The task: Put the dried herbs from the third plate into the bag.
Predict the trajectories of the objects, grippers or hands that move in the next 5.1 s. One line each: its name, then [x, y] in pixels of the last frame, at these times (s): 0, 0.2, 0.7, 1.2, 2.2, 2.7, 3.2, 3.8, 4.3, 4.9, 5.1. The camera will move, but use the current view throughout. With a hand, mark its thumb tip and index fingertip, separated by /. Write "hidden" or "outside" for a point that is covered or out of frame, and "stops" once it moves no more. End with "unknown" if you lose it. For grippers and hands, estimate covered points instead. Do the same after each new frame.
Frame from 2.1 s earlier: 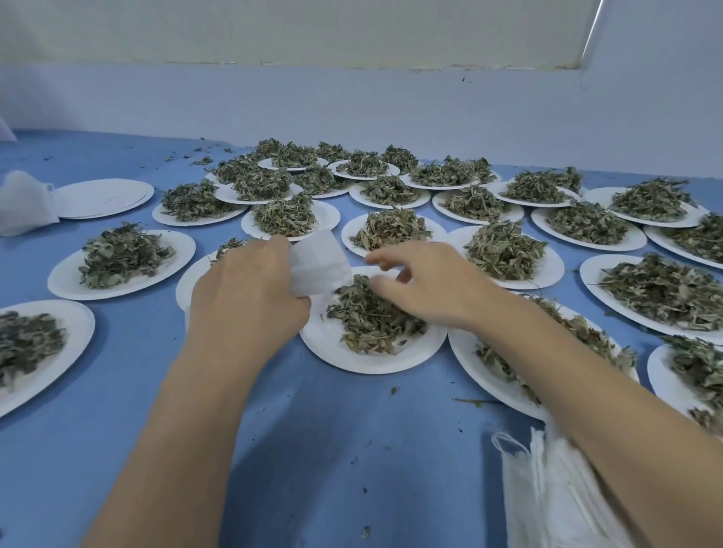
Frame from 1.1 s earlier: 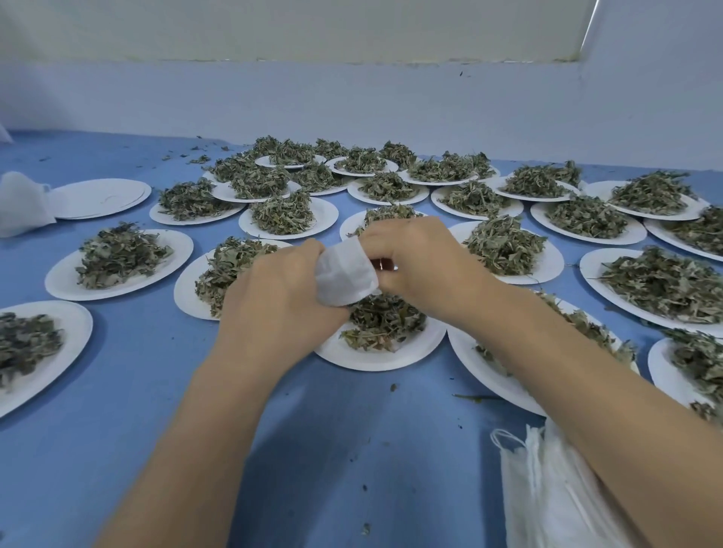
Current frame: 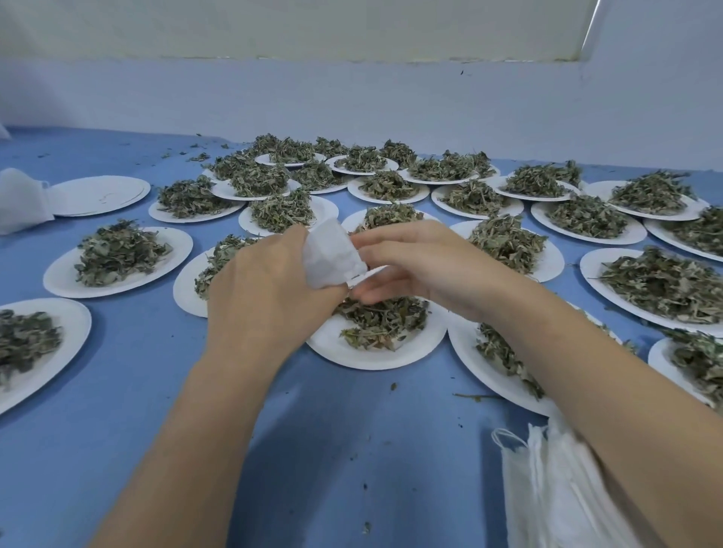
small white drawstring bag: [325, 260] [332, 267] [336, 279] [332, 269] [308, 271] [320, 283] [331, 269] [334, 261] [335, 272] [348, 273] [329, 267]
portion of dried herbs: [382, 319] [382, 319] [382, 319] [382, 319] [374, 311] [366, 279] [371, 310] [375, 317] stops
left hand: [338, 275]/[308, 260] [342, 288]/[315, 266] [362, 298]/[334, 290] [358, 306]/[337, 228] [302, 304]/[294, 255] [309, 315]/[311, 266] [344, 298]/[327, 264] [353, 286]/[326, 260] [343, 297]/[319, 272] [390, 315]/[358, 247] [329, 304]/[321, 253]
right hand: [357, 258]/[337, 255] [362, 248]/[354, 240] [375, 268]/[360, 287] [355, 287]/[315, 255] [369, 305]/[375, 287] [367, 256]/[355, 242] [361, 266]/[330, 237] [364, 263]/[345, 234] [362, 251]/[356, 245] [373, 293]/[350, 296] [370, 276]/[339, 244]

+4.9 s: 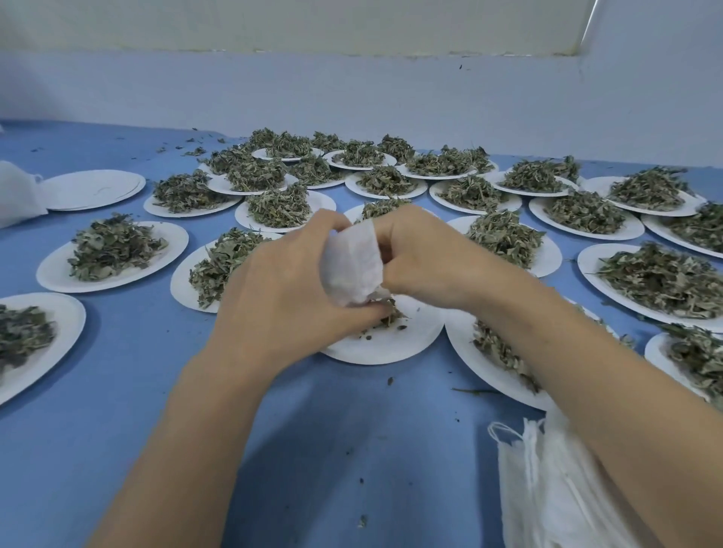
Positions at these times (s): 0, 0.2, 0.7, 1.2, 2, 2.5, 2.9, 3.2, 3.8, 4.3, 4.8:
small white drawstring bag: [345, 267] [326, 261] [295, 243] [298, 248] [331, 268] [339, 271] [333, 282] [296, 266] [288, 265] [290, 267] [293, 269]
portion of dried herbs: [378, 314] [378, 314] [358, 301] [362, 310] [358, 249] hidden hidden hidden hidden hidden hidden
left hand: [387, 309]/[354, 241] [325, 299]/[317, 247] [295, 276]/[274, 247] [295, 281]/[277, 250] [352, 310]/[331, 278] [388, 296]/[364, 273] [381, 321]/[352, 275] [335, 289]/[308, 251] [320, 286]/[291, 263] [317, 289]/[301, 252] [320, 290]/[302, 256]
right hand: [369, 288]/[346, 290] [367, 270]/[335, 237] [335, 317]/[327, 299] [358, 320]/[348, 305] [361, 249]/[332, 224] [365, 274]/[322, 276] [364, 292]/[325, 295] [395, 233]/[351, 242] [412, 270]/[360, 277] [381, 298]/[339, 303] [386, 329]/[371, 298]

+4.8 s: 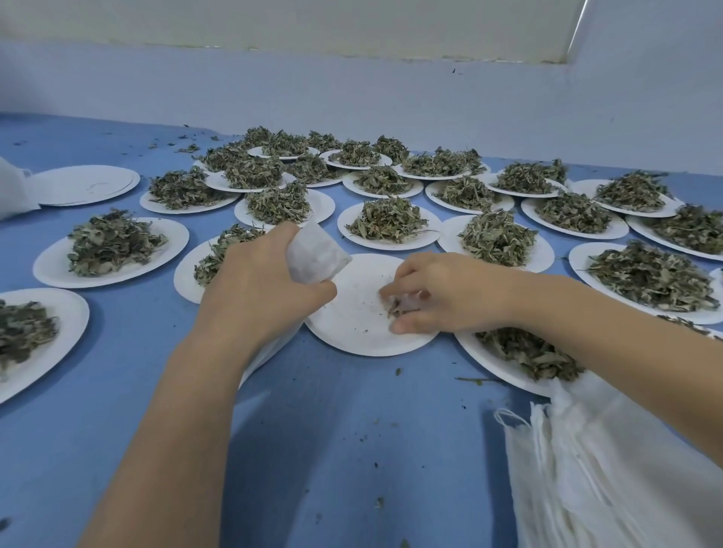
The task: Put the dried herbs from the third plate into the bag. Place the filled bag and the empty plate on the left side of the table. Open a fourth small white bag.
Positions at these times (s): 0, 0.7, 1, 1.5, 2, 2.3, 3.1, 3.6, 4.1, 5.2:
small white drawstring bag: [307, 262] [328, 273] [321, 269] [284, 286] [210, 172] [75, 123] outside outside stops
white paper plate: [373, 305] [373, 305] [373, 305] [365, 304] [303, 210] [180, 156] [77, 189] [83, 181] stops
small white drawstring bag: [644, 452] [644, 452] [644, 452] [644, 452] [644, 452] [644, 452] [644, 452] [644, 452] [644, 452] outside
left hand: [329, 284]/[310, 251] [344, 304]/[330, 269] [348, 294]/[327, 268] [326, 310]/[291, 280] [238, 180]/[208, 166] [96, 128]/[46, 123] outside [44, 172]/[29, 161] [414, 288]/[425, 284] [617, 342]/[622, 340]
right hand: [391, 322]/[374, 293] [350, 256]/[336, 254] [338, 257]/[310, 245] [359, 370]/[392, 254] [290, 277]/[332, 164] [149, 191]/[217, 117] [35, 206]/[96, 152] [45, 191]/[99, 119] [388, 357]/[389, 243] [612, 379]/[592, 365]

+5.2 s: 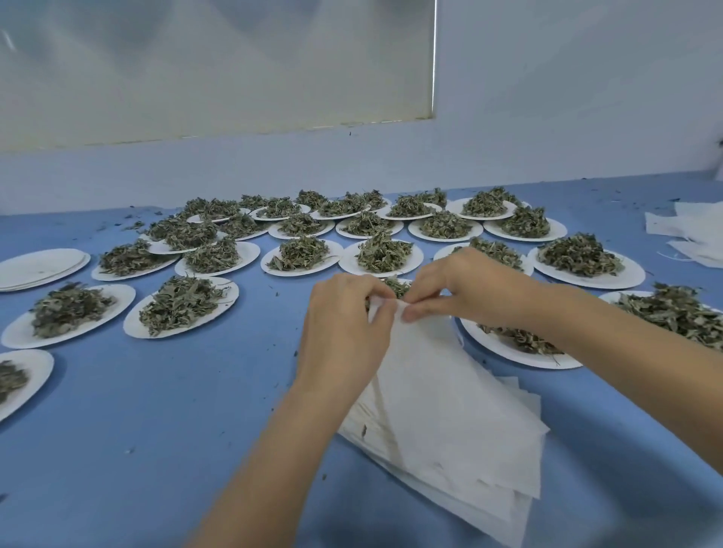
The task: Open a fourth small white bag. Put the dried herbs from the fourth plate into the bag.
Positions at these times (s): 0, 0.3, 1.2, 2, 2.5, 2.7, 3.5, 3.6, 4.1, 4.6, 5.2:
small white drawstring bag: [441, 384] [394, 336] [312, 289] [310, 292] [285, 248] [283, 255] [324, 297] [329, 298] [351, 305] [357, 305] [357, 298]
left hand: [393, 294]/[398, 293] [366, 249]/[359, 241] [314, 191]/[321, 186] [300, 202]/[309, 198] [341, 253]/[309, 182] [335, 259]/[306, 190] [325, 283]/[322, 262] [330, 288]/[330, 264] [354, 303]/[356, 265] [368, 295]/[357, 273] [362, 288]/[355, 253]
right hand: [400, 317]/[394, 313] [384, 274]/[387, 264] [303, 224]/[339, 239] [303, 229]/[318, 245] [315, 216]/[296, 226] [316, 223]/[293, 225] [362, 285]/[367, 267] [366, 301]/[369, 272] [372, 261]/[364, 250] [358, 279]/[342, 270] [355, 259]/[357, 245]

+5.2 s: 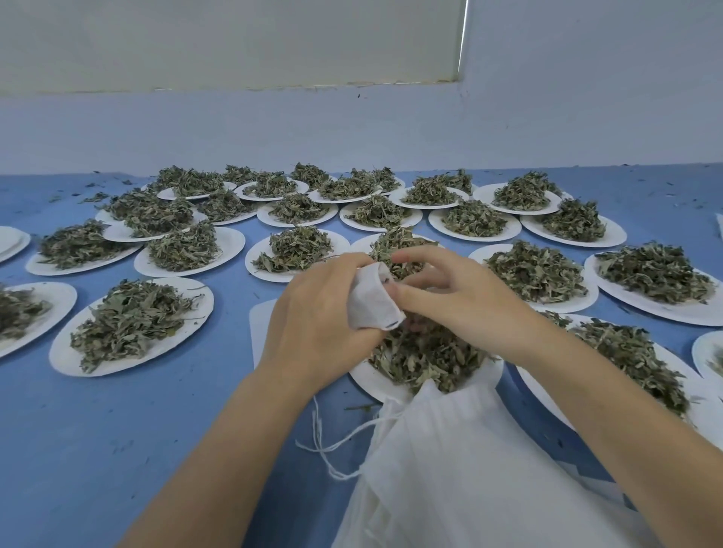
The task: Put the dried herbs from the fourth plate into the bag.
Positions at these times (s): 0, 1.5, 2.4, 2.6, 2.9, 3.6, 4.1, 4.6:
small white drawstring bag: [364, 303] [364, 313] [378, 318] [385, 323] [384, 319] [393, 326] [378, 304] [396, 320]
portion of dried herbs: [423, 346] [425, 347] [425, 330] [425, 351] [428, 353] [430, 349] [426, 338] [435, 360]
left hand: [382, 317]/[373, 266] [380, 333]/[370, 281] [394, 337]/[384, 281] [401, 340]/[390, 290] [404, 337]/[389, 291] [419, 340]/[406, 288] [411, 316]/[395, 274] [416, 329]/[411, 283]
right hand: [380, 286]/[379, 257] [421, 364]/[408, 311] [415, 287]/[399, 284] [403, 302]/[378, 299] [412, 319]/[362, 296] [398, 303]/[392, 249] [423, 273]/[400, 251] [406, 311]/[399, 320]

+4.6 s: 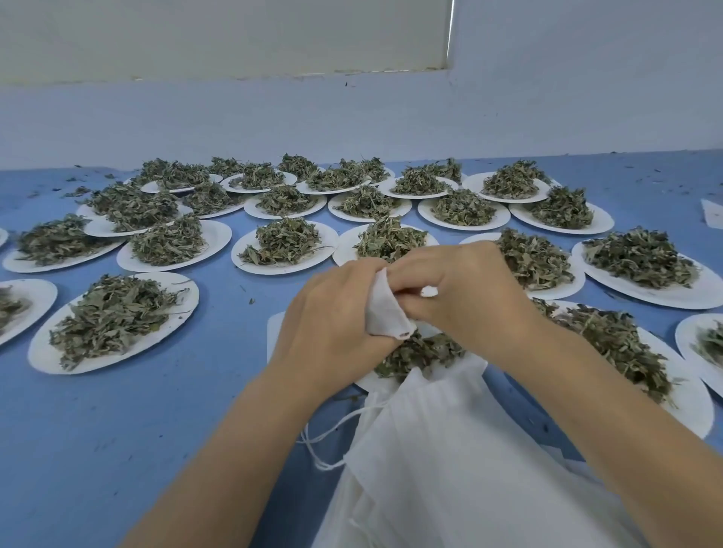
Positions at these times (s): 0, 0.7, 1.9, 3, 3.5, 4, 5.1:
small white drawstring bag: [382, 310] [375, 297] [331, 294] [364, 310] [342, 294] [337, 294] [350, 302]
portion of dried herbs: [420, 348] [420, 350] [411, 326] [414, 348] [410, 333] [408, 331] [387, 333]
left hand: [402, 318]/[397, 272] [395, 333]/[383, 253] [324, 322]/[327, 271] [381, 343]/[379, 284] [349, 320]/[337, 273] [344, 318]/[333, 272] [369, 330]/[360, 287]
right hand: [392, 300]/[384, 309] [392, 310]/[357, 280] [405, 295]/[391, 289] [384, 301]/[357, 292] [423, 292]/[422, 298] [402, 369]/[425, 321] [376, 296]/[343, 279]

